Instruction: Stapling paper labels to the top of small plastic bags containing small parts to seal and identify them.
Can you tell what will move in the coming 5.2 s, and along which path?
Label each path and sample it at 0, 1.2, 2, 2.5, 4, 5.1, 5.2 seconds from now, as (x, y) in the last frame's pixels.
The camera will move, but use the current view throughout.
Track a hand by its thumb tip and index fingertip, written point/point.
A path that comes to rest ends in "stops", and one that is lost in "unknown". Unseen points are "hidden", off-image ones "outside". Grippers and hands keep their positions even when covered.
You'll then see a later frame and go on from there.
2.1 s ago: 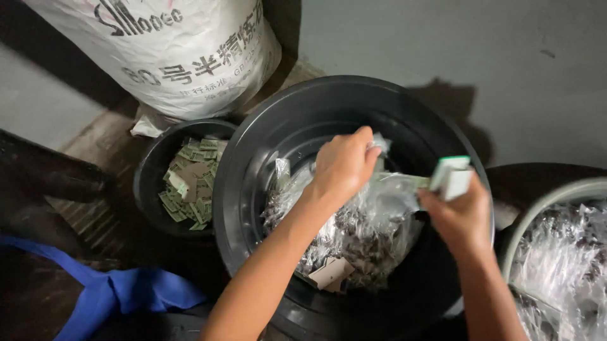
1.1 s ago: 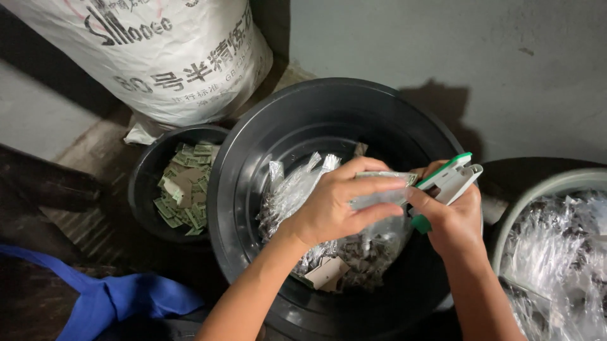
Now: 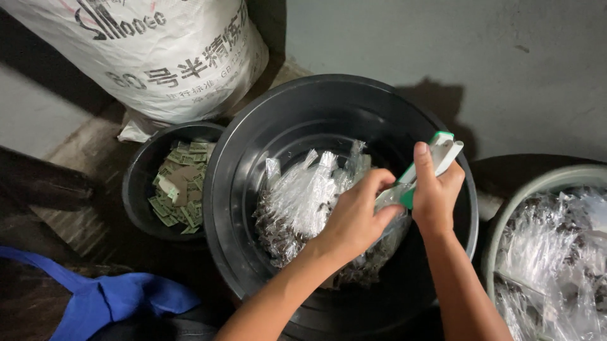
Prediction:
green and white stapler: (429, 167) (420, 168) (420, 170) (419, 170) (411, 172) (396, 182) (393, 184)
plastic bag bundle with paper label: (392, 208) (388, 214) (387, 217) (383, 215) (385, 221) (369, 183) (367, 185)
left hand: (400, 208)/(393, 178) (391, 204)/(390, 196) (387, 208)/(375, 203) (378, 206)/(371, 204) (385, 214)/(377, 199) (369, 191)/(347, 160) (360, 188)/(346, 170)
right hand: (422, 147)/(420, 168) (410, 152)/(411, 171) (403, 152)/(412, 174) (408, 150)/(411, 174) (399, 155)/(402, 166) (379, 189)/(395, 179) (376, 190)/(392, 181)

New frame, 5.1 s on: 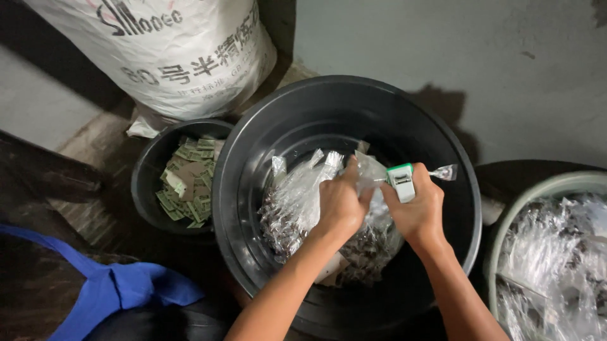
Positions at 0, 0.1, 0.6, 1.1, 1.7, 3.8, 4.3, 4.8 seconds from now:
green and white stapler: (401, 182) (398, 183) (406, 173) (403, 177) (397, 191) (522, 260) (377, 203) (467, 164)
plastic bag bundle with paper label: (375, 182) (372, 184) (357, 185) (366, 188) (362, 188) hidden hidden hidden
plastic bag bundle with paper label: hidden hidden hidden hidden hidden hidden (344, 223) (422, 161)
left hand: (375, 189)/(354, 159) (366, 187)/(352, 168) (358, 151)/(353, 138) (364, 201)/(359, 169) (364, 209)/(357, 156) (326, 255)/(332, 254) (333, 210)/(334, 211) (333, 184)/(320, 170)
right hand: (384, 188)/(400, 179) (381, 189)/(397, 181) (384, 187)/(401, 184) (384, 190)/(399, 183) (371, 194)/(379, 195) (475, 248)/(501, 248) (363, 215)/(372, 194) (434, 165)/(457, 155)

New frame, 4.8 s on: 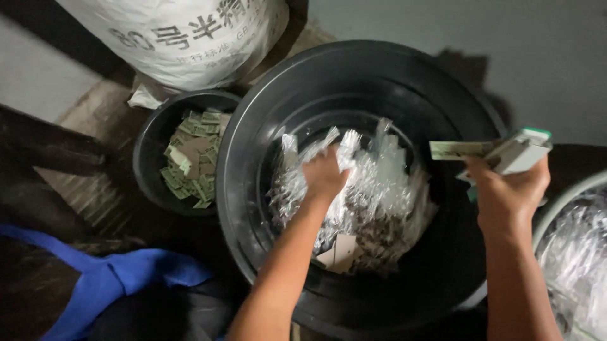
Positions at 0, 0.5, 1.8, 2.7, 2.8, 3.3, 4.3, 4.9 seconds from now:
green and white stapler: (512, 157) (478, 158) (465, 179) (457, 163) (456, 164) (508, 150) (477, 154) (529, 161)
plastic bag bundle with paper label: (455, 151) (427, 146) (408, 184) (414, 206) (413, 206) (428, 157) (418, 161) (425, 176)
left hand: (347, 168)/(334, 152) (348, 137)/(346, 148) (419, 167)/(430, 164) (412, 202)/(403, 201) (414, 204)/(405, 201) (418, 147)/(420, 138) (408, 188)/(394, 179) (436, 196)/(449, 175)
right hand: (470, 157)/(500, 146) (443, 158)/(467, 161) (417, 181)/(437, 177) (450, 142)/(452, 168) (448, 140)/(452, 169) (464, 152)/(485, 141) (439, 157)/(470, 151) (470, 163)/(484, 157)

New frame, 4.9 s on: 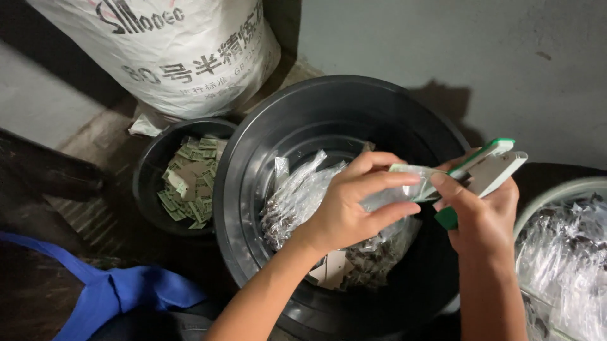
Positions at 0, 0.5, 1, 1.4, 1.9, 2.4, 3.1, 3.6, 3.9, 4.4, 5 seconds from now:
green and white stapler: (482, 172) (459, 174) (445, 174) (453, 171) (484, 172) (444, 170) (478, 167) (457, 170) (445, 178) (422, 180) (417, 179)
plastic bag bundle with paper label: (398, 187) (394, 202) (391, 190) (389, 187) (387, 198) (391, 215) (411, 159) (394, 169) (380, 182) (383, 179) (383, 178)
left hand: (407, 202)/(415, 183) (390, 196)/(389, 189) (380, 185)/(380, 171) (375, 180)/(369, 169) (380, 193)/(378, 192) (386, 203)/(383, 199) (307, 163)/(304, 159) (321, 163)/(315, 155) (350, 132)/(339, 134) (383, 178)/(365, 180) (380, 172)/(367, 169)
right hand: (435, 175)/(447, 170) (442, 164)/(456, 160) (416, 185)/(433, 168) (414, 177)/(435, 169) (459, 155)/(475, 151) (432, 153)/(438, 167) (443, 164)/(461, 153) (423, 172)/(446, 167) (409, 182)/(423, 179) (388, 189)/(410, 177) (384, 194)/(405, 178)

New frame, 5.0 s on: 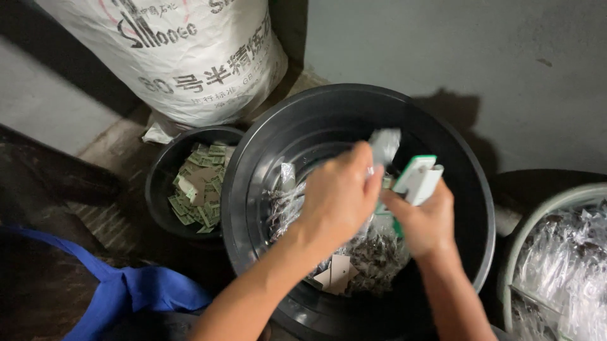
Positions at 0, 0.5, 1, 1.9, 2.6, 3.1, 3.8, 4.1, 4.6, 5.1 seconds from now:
green and white stapler: (416, 181) (440, 186) (439, 185) (440, 176) (433, 179) (432, 178) (444, 176) (406, 185) (445, 181) (424, 191)
plastic bag bundle with paper label: (382, 180) (387, 188) (380, 200) (390, 224) (390, 230) (381, 223) (373, 223) (387, 245) (370, 228) (376, 200)
left hand: (378, 173)/(366, 170) (400, 191)/(398, 141) (387, 200)/(395, 183) (395, 218)/(385, 207) (388, 221)/(380, 216) (381, 216)/(371, 207) (374, 219)/(364, 202) (396, 228)/(385, 214) (367, 223)/(361, 210) (371, 197)/(348, 193)
right hand: (385, 196)/(405, 181) (403, 197)/(419, 182) (392, 192)/(416, 183) (424, 160)/(428, 178) (415, 164)/(422, 180) (425, 163)/(428, 168) (435, 158)/(436, 166) (394, 174)/(403, 182) (423, 167)/(431, 170) (394, 198)/(409, 187)

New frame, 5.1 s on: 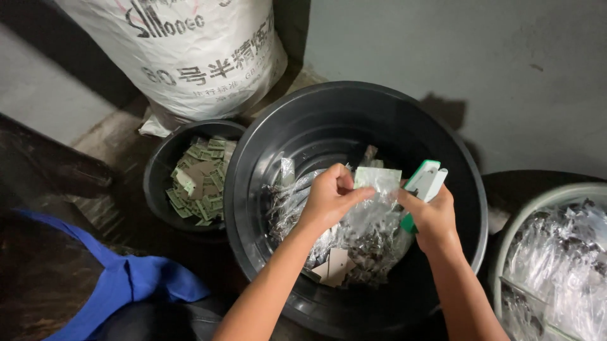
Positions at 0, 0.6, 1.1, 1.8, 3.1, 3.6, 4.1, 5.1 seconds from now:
green and white stapler: (422, 187) (399, 194) (408, 188) (390, 204) hidden outside (534, 207) (433, 186)
plastic bag bundle with paper label: (376, 194) (366, 199) (364, 183) (354, 185) hidden outside hidden hidden
green cardboard label: hidden hidden hidden hidden hidden (335, 266) (334, 258) (394, 169)
left hand: (372, 191)/(349, 187) (357, 203)/(351, 190) (363, 205)/(346, 157) (339, 173)/(309, 131) (355, 286)/(364, 281) (311, 260)/(319, 251) (337, 239)/(328, 244) (375, 151)/(377, 165)
right hand: (393, 193)/(407, 183) (382, 200)/(397, 190) (379, 198)/(401, 194) (363, 206)/(369, 209) unknown

